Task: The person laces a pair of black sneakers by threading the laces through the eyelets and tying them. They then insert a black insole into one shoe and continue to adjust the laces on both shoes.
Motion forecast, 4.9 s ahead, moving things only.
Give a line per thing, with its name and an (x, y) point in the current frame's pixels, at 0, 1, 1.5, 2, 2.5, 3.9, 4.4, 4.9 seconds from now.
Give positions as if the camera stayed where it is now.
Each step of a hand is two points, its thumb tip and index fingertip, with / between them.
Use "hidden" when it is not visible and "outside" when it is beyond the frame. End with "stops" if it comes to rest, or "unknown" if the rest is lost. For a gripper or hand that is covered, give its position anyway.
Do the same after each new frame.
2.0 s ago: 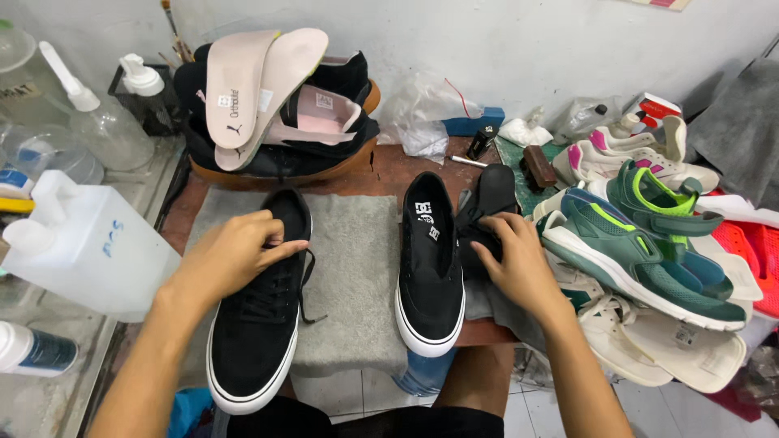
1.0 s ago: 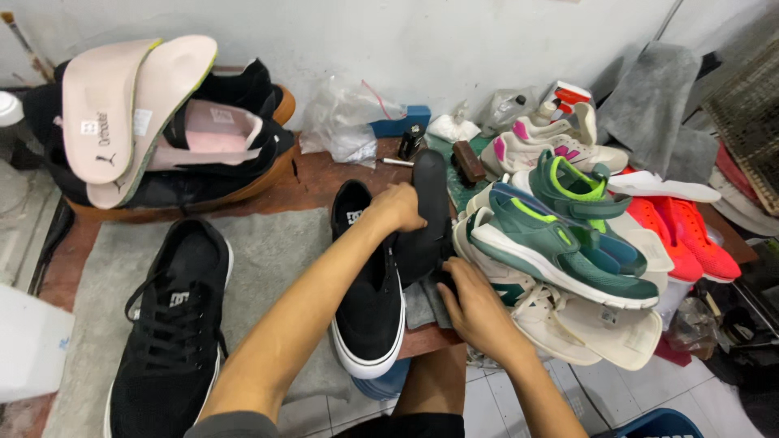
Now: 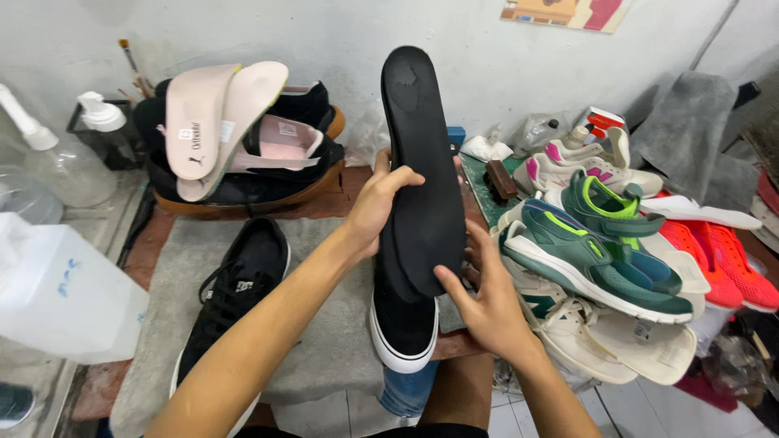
black sneaker without laces: (403, 310) (401, 287) (389, 280) (381, 313) (375, 319) (388, 301) stops
stacked black insoles: (421, 173) (496, 215) (491, 175) (502, 266) (405, 307) (408, 292) (403, 288) (400, 289)
left hand: (426, 174)/(419, 152) (392, 241)/(389, 234) (397, 228)/(436, 241) (404, 287)/(386, 276) (345, 281)/(357, 256) (366, 251)/(388, 242) (360, 249)/(384, 246) (363, 255)/(384, 250)
right hand: (437, 271)/(459, 221) (523, 219)/(505, 179) (517, 227)/(516, 175) (521, 304)/(539, 261) (435, 362)/(425, 285) (444, 324)/(434, 311) (451, 324)/(426, 295) (433, 330)/(434, 328)

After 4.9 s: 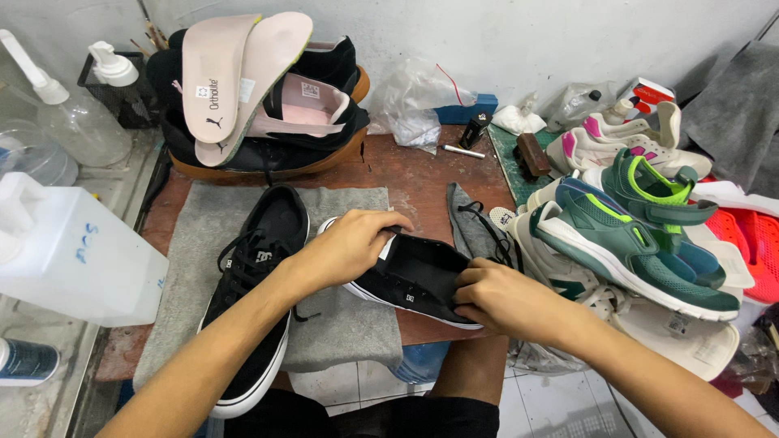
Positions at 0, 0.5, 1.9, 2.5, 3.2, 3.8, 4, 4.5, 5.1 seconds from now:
black sneaker without laces: (408, 280) (408, 282) (382, 285) (386, 282) (380, 293) stops
stacked black insoles: (428, 269) (427, 268) (392, 256) (394, 262) hidden hidden hidden hidden hidden
left hand: (391, 231)/(413, 227) (392, 234)/(411, 234) (362, 337)/(387, 316) (368, 343)/(394, 329) (369, 289)/(377, 246) (357, 291)/(363, 274) (357, 291)/(360, 279) (357, 293)/(361, 283) (358, 302)/(362, 286)
right hand: (459, 311)/(459, 309) (475, 304)/(474, 298) (415, 232)/(382, 222) (382, 228)/(383, 226) (399, 275)/(397, 274) (388, 277)/(378, 268) (401, 274)/(381, 260) (385, 275)/(370, 266) (391, 269)/(376, 261)

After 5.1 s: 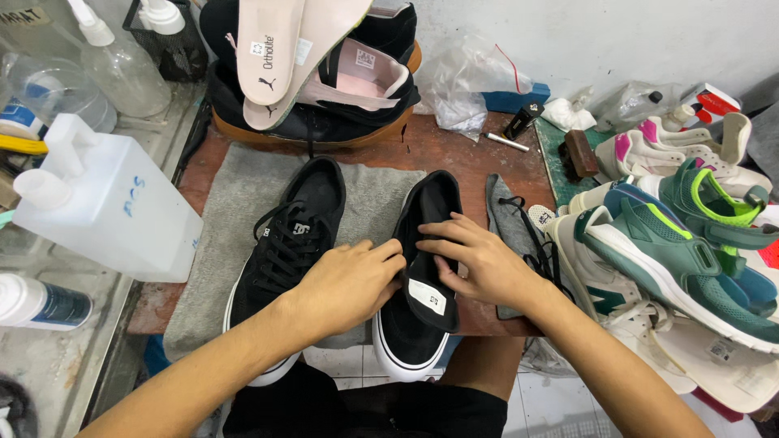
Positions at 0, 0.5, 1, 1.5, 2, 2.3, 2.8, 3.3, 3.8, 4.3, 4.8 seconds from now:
black sneaker without laces: (417, 277) (417, 276) (420, 280) (423, 279) (404, 265) (436, 253) (436, 253) (436, 253) (436, 253) (398, 279) (405, 269)
wooden shoe brush: (578, 156) (578, 156) (578, 156) (578, 156) (601, 165) (612, 169) (585, 176) (552, 184) (568, 168) (430, 252) (406, 421)
left hand: (395, 287)/(399, 271) (397, 278)/(398, 268) (410, 256)/(408, 231) (399, 243)/(399, 224) (382, 238)/(377, 210) (407, 269)/(408, 210) (532, 217)/(554, 167) (549, 185)/(589, 105) (484, 266)/(488, 185) (425, 212)/(422, 224) (428, 217)/(422, 226)
right hand: (434, 259)/(419, 248) (424, 255)/(417, 256) (439, 262)/(456, 233) (465, 246)/(463, 234) (541, 146)/(553, 135) (578, 143)/(588, 138) (561, 147)/(572, 145) (546, 130)/(546, 130) (540, 191)/(577, 128) (430, 279)/(419, 255) (404, 407)/(373, 381)

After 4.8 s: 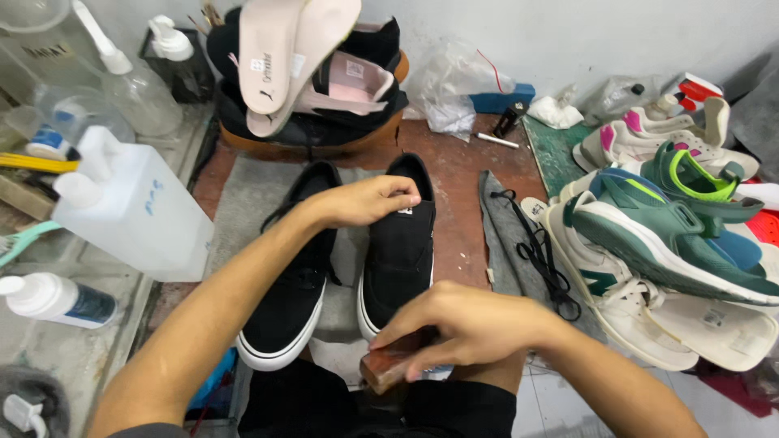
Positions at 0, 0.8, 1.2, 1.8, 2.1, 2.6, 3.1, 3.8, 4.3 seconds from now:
black sneaker with laces: (292, 277) (292, 277) (292, 277) (292, 277) (283, 271) (274, 267) (285, 267) (253, 268) (244, 297)
wooden shoe brush: (396, 363) (416, 365) (422, 282) (417, 340) (379, 272) (255, 280) (258, 384) (316, 367) (284, 385)
left hand: (417, 201)/(412, 211) (420, 191)/(413, 202) (420, 186)/(422, 196) (407, 182)/(403, 187) (316, 198)/(321, 196) (310, 212)/(308, 217) (310, 215)/(310, 220) (276, 193)/(283, 207) (282, 213)/(283, 221)
right hand: (394, 354)/(367, 335) (421, 368)/(386, 342) (427, 297)/(407, 266) (410, 336)/(398, 299) (381, 291)/(369, 247) (281, 291)/(267, 270) (277, 379)/(254, 350) (342, 363)/(320, 324) (332, 367)/(298, 339)

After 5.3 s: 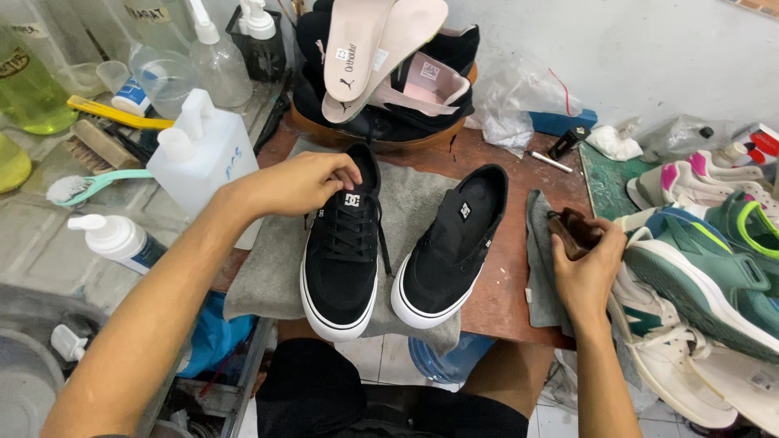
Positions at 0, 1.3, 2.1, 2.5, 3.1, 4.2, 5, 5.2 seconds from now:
black sneaker with laces: (344, 243) (339, 244) (341, 244) (339, 240) (327, 246) (440, 132) (521, 243) (512, 245)
black sneaker without laces: (450, 247) (450, 247) (450, 247) (452, 245) (428, 239) (451, 257) (436, 258) (433, 258)
left hand: (339, 184)/(356, 182) (342, 218)/(339, 215) (348, 201)/(357, 187) (343, 195)/(357, 187) (355, 200)/(347, 196) (495, 152)/(469, 109) (459, 235)/(435, 210) (442, 227)/(431, 223)
right hand: (557, 238)/(594, 221) (355, 230)/(355, 224) (438, 209)/(450, 191) (468, 217)/(468, 209) (462, 210)/(473, 222) (487, 213)/(485, 186) (536, 209)/(524, 212) (528, 205)/(515, 217)

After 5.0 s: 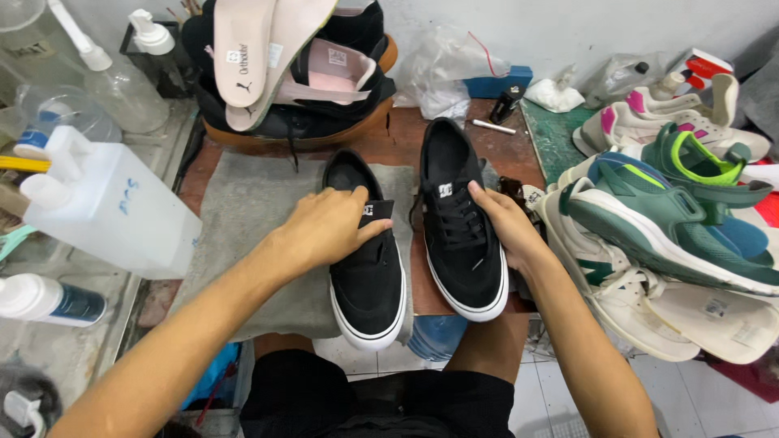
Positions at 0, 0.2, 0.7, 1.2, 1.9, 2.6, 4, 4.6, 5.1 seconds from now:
black sneaker without laces: (364, 253) (360, 255) (360, 248) (318, 257) (311, 259) (311, 259) (301, 256) (301, 262) (288, 240)
loose black shoelace: hidden hidden hidden hidden (552, 308) (351, 317) (343, 301) (367, 334) (318, 293)
left hand: (385, 225)/(361, 203) (367, 220)/(357, 218) (367, 203)/(356, 209) (321, 210)/(317, 210) (525, 349)/(549, 288) (174, 323)/(203, 329) (255, 222)/(265, 205) (278, 227)/(281, 225) (333, 269)/(333, 264)
right hand: (463, 183)/(459, 187) (456, 179)/(453, 193) (478, 185)/(474, 181) (518, 247)/(535, 198) (589, 324)/(589, 318) (691, 284)/(690, 258) (337, 228)/(337, 227) (316, 266)/(308, 253) (345, 204)/(315, 203)

